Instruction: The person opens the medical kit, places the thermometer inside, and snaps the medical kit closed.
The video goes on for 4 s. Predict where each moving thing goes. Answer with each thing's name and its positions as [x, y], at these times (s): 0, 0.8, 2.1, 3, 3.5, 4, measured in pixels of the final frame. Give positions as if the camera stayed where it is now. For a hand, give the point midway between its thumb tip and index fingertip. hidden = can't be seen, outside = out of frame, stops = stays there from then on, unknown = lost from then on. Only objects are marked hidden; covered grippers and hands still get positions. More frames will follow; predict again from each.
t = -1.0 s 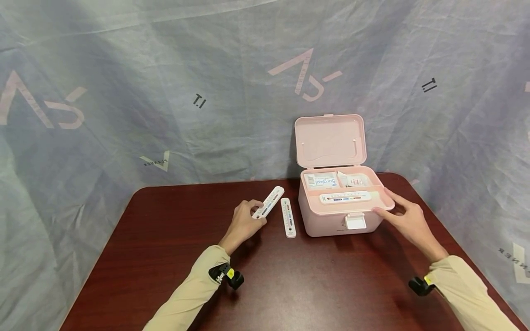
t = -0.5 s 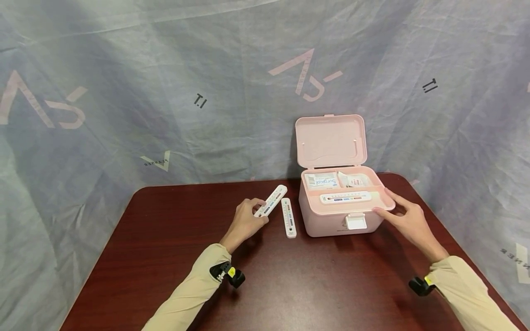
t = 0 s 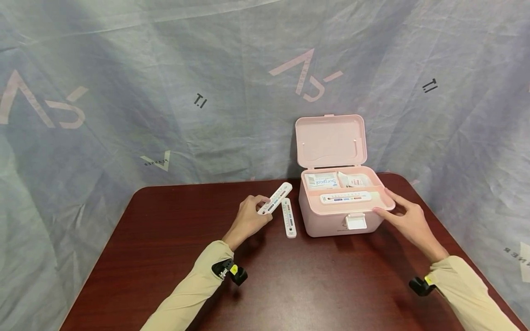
thermometer in white case: [275, 199] [281, 197] [295, 196] [310, 196] [321, 197] [328, 200]
left hand: [271, 209] [275, 208] [287, 205] [302, 204] [311, 205] [318, 207]

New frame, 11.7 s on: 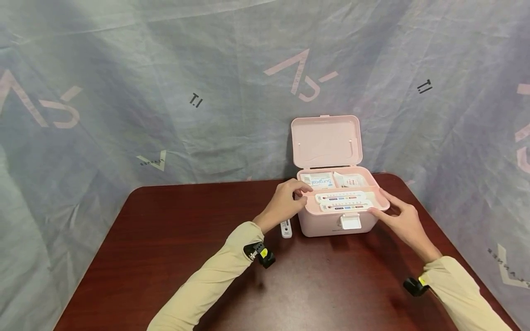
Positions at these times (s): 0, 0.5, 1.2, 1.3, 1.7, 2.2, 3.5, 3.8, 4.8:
left hand: [309, 195] [301, 196] [293, 200] [292, 201] [288, 204] [288, 211] [290, 219] [291, 220] [295, 224]

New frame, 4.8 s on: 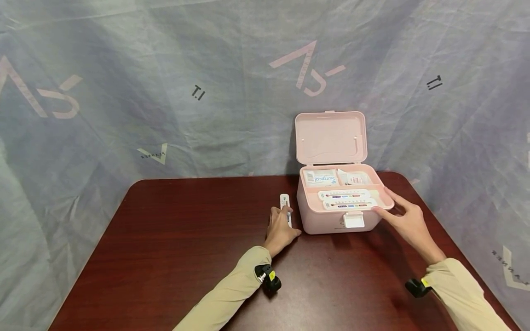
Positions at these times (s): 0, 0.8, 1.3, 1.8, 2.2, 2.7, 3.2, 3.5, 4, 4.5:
left hand: [297, 221] [290, 218] [285, 217] [280, 217] stops

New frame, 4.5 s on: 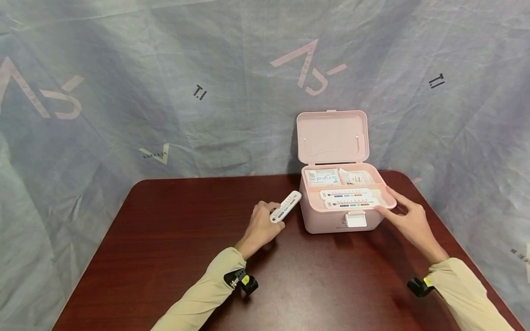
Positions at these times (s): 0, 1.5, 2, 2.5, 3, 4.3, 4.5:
thermometer in white case: [286, 207] [288, 202] [286, 200] [289, 196] [293, 195] [305, 194] [308, 193]
left hand: [282, 216] [283, 211] [281, 208] [283, 205] [288, 203] [297, 201] [300, 201]

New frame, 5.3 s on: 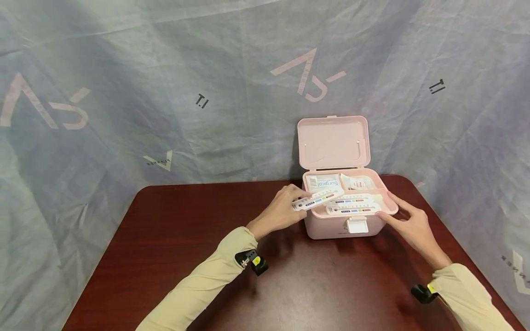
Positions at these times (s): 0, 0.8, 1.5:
thermometer in white case: [318, 199] [324, 196] [334, 197]
left hand: [309, 205] [314, 202] [327, 203]

